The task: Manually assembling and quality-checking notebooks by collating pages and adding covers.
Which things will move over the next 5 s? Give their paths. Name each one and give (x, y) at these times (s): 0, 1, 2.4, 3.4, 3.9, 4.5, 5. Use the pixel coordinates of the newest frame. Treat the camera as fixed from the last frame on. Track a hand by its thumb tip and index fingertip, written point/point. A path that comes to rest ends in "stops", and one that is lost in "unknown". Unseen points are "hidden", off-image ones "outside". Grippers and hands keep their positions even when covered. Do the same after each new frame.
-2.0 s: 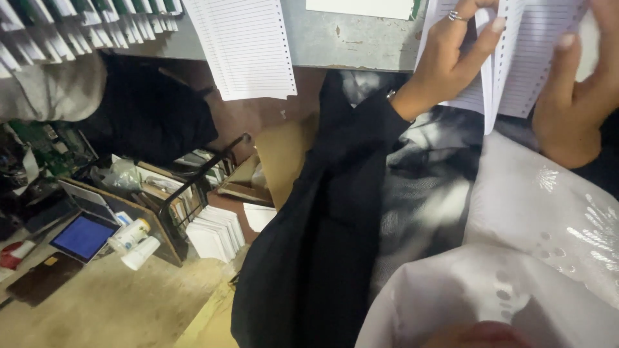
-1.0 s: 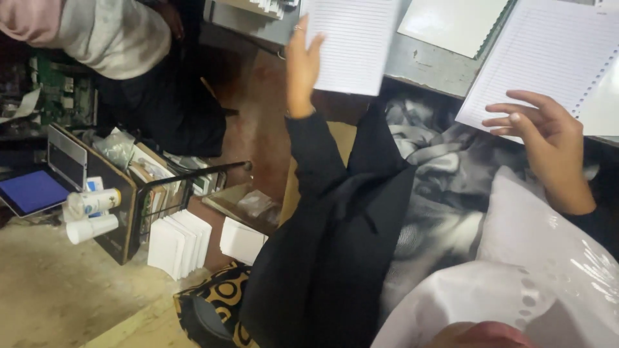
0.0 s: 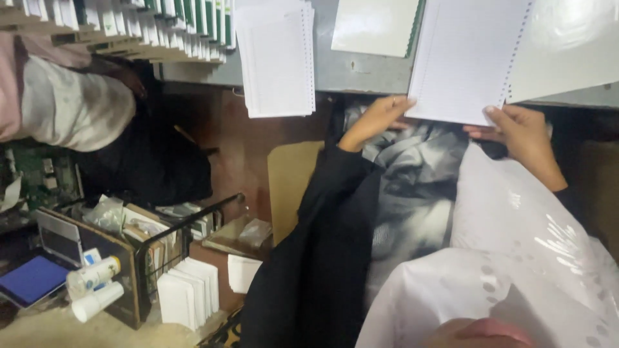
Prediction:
stack of punched lined pages: (466, 53) (390, 42) (456, 101) (479, 70) (475, 73) (444, 62) (505, 55)
white punched back cover: (571, 48) (573, 32) (544, 34) (517, 15) stops
left hand: (414, 100)/(418, 103) (357, 88)/(350, 61) (390, 118)/(404, 84) (399, 90)/(394, 61) (397, 90)/(396, 62) (397, 101)/(392, 73) (501, 114)/(521, 97)
right hand: (487, 109)/(488, 121) (493, 115)/(527, 63) (611, 42)/(503, 39) (536, 76)/(535, 42) (531, 80)/(529, 47) (566, 61)/(557, 71) (538, 101)/(534, 109)

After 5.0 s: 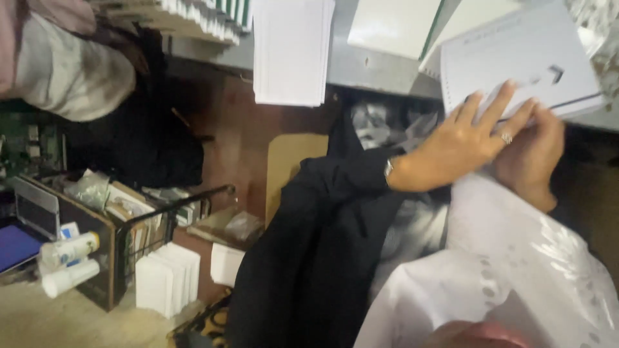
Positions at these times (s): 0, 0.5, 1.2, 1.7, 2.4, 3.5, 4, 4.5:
stack of punched lined pages: (517, 63) (479, 80) (579, 37) (599, 35) (555, 55) outside (572, 45) (574, 42)
left hand: (510, 118)/(531, 101) (387, 46)/(438, 66) (453, 43)/(461, 20) (445, 46)/(454, 21) (445, 62)/(453, 46) (449, 59)/(452, 40) (450, 65)/(446, 49) (451, 63)/(445, 49)
right hand: (542, 112)/(539, 119) outside/(609, 56) (565, 91)/(587, 69) (558, 100)/(578, 77) (586, 88)/outside (599, 93)/(599, 66) (576, 84)/(594, 60) (573, 81)/(589, 62)

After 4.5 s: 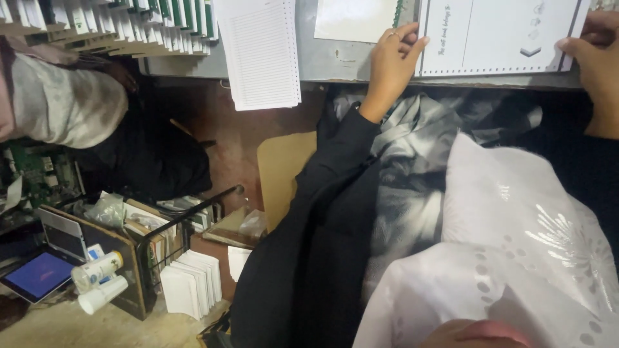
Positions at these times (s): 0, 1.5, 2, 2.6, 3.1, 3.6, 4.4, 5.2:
green and white notebook front cover: (357, 18) (357, 18) (357, 18) (363, 15) (352, 17) (452, 17) (505, 20) (501, 29)
left hand: (425, 40)/(418, 25) (421, 44)/(418, 27) (420, 45)/(418, 27) (412, 30)/outside (323, 29)/(340, 28) (403, 65)/(394, 42) (417, 44)/(415, 24) (421, 55)/(416, 34)
right hand: (561, 39)/(576, 16) (591, 31)/(580, 18) (584, 33)/(579, 21) (606, 31)/(601, 18) (553, 57)/(539, 48) (452, 71)/(474, 62) (586, 16)/outside (571, 31)/outside

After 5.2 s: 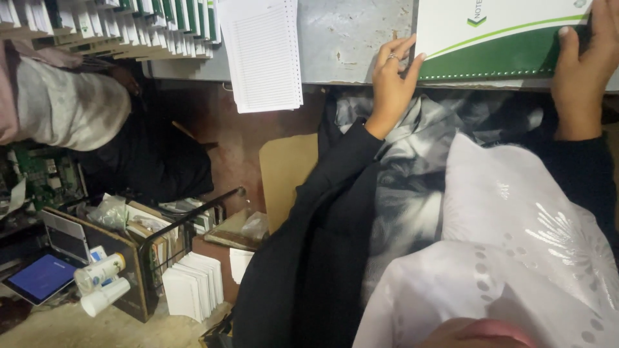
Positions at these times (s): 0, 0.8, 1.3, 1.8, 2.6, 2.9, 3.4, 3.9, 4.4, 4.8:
stack of punched lined pages: hidden hidden hidden (534, 51) (522, 46) hidden hidden hidden hidden hidden
green and white notebook front cover: (501, 31) (490, 62) (483, 81) (516, 61) (510, 51) (530, 24) outside outside outside outside
left hand: (421, 57)/(415, 36) (400, 92)/(390, 70) (408, 100)/(409, 91) (417, 60)/(426, 42) (408, 58)/(411, 45) (430, 24)/(433, 2) unknown
right hand: (571, 32)/outside (564, 93)/(609, 67) (536, 112)/(550, 88) (575, 57)/(578, 49) (554, 57)/(565, 54) (571, 72)/(601, 26) outside outside outside outside

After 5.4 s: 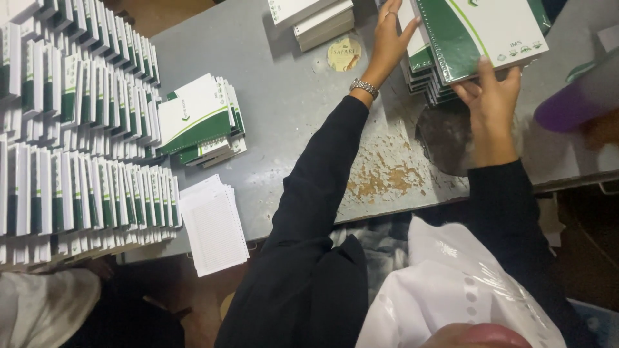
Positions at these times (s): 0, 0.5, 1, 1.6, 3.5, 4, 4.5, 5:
green and white notebook front cover: (194, 115) (194, 115) (194, 115) hidden hidden (267, 199) (327, 205) (324, 197)
left hand: (418, 17)/outside (418, 16)/outside (417, 16)/outside (274, 168)/(266, 156) (174, 255)/(176, 242) (286, 207)/(285, 196) (314, 218)/(320, 204) (350, 244)/(312, 205)
right hand: (480, 60)/(508, 59) (477, 63)/(503, 55) (500, 70)/(514, 69) (391, 176)/(392, 163) unknown

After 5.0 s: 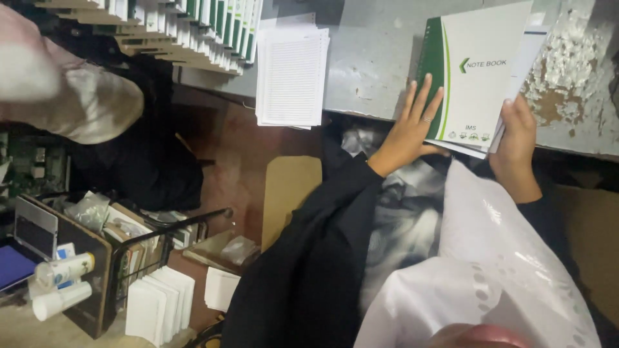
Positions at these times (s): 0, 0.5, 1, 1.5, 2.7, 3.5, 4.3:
green and white notebook front cover: (474, 77) (402, 54) (387, 41) (398, 38) stops
stack of punched lined pages: (523, 66) (530, 72) (531, 81) (468, 84) (399, 121) (474, 95) (571, 86)
white punched back cover: hidden hidden hidden hidden (542, 70) (553, 60) (553, 60)
left hand: (448, 153)/(441, 87) (374, 103)/(384, 94) (383, 81)/(376, 78) (439, 101)/(432, 77) (410, 108)/(429, 104) (439, 101)/(444, 83) (515, 98)/(521, 85)
right hand: (507, 100)/(500, 87) (566, 98)/(561, 91) (570, 101)/(559, 96) (489, 112)/(495, 90) (507, 100)/(499, 92) (497, 109)/(518, 89) (565, 83)/(602, 84)

